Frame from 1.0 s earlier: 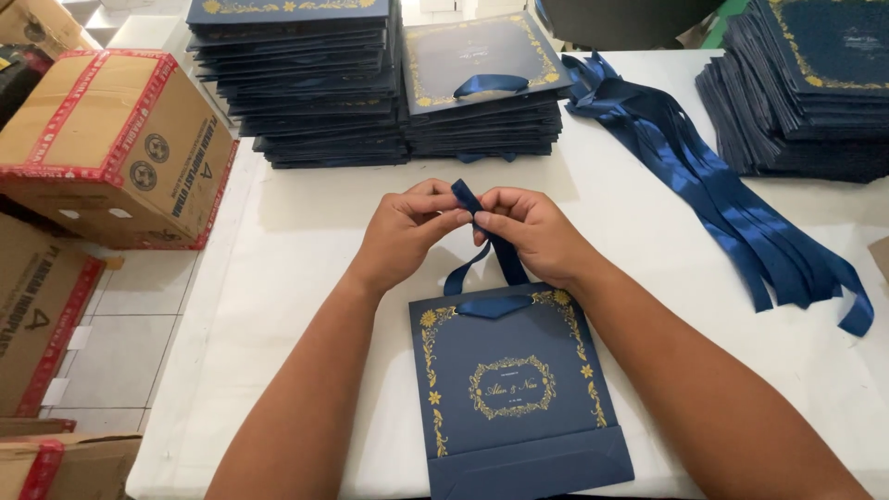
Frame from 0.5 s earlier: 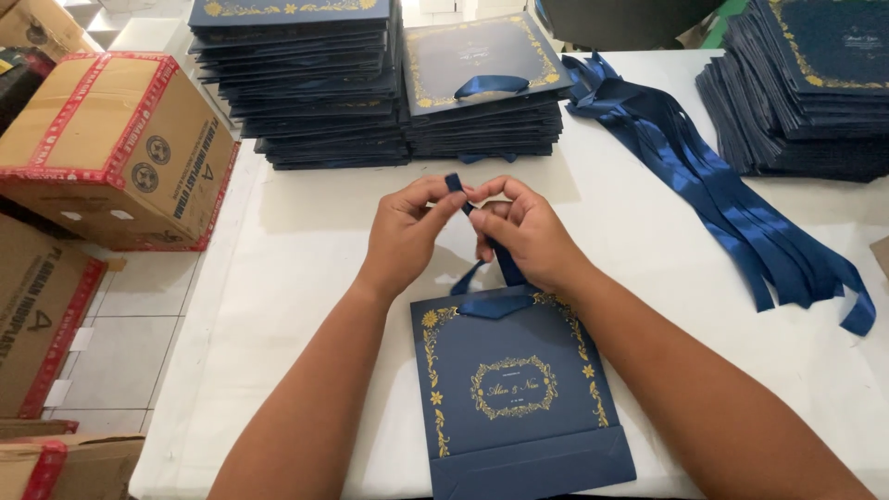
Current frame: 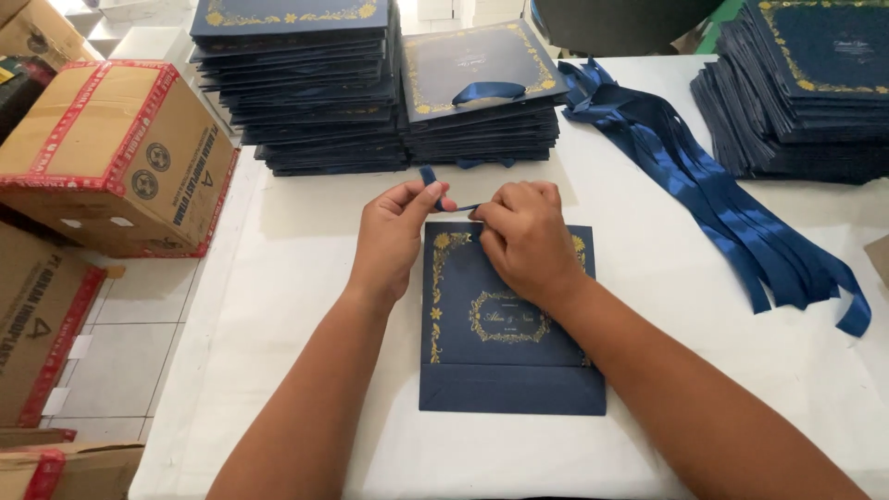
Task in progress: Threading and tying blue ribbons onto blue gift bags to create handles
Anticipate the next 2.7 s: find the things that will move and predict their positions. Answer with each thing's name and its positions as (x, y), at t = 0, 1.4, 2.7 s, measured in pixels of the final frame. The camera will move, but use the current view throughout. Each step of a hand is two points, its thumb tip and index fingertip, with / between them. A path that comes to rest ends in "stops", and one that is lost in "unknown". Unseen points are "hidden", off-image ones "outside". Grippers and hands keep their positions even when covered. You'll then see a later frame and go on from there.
navy gift bag with gold print: (511, 318) (489, 354) (493, 346)
blue satin ribbon: (451, 206) (444, 240) (456, 233)
left hand: (439, 184)/(450, 189) (453, 232)/(433, 155) (462, 231)/(433, 140)
right hand: (483, 215)/(478, 224) (462, 233)/(466, 237) (466, 238)/(462, 239)

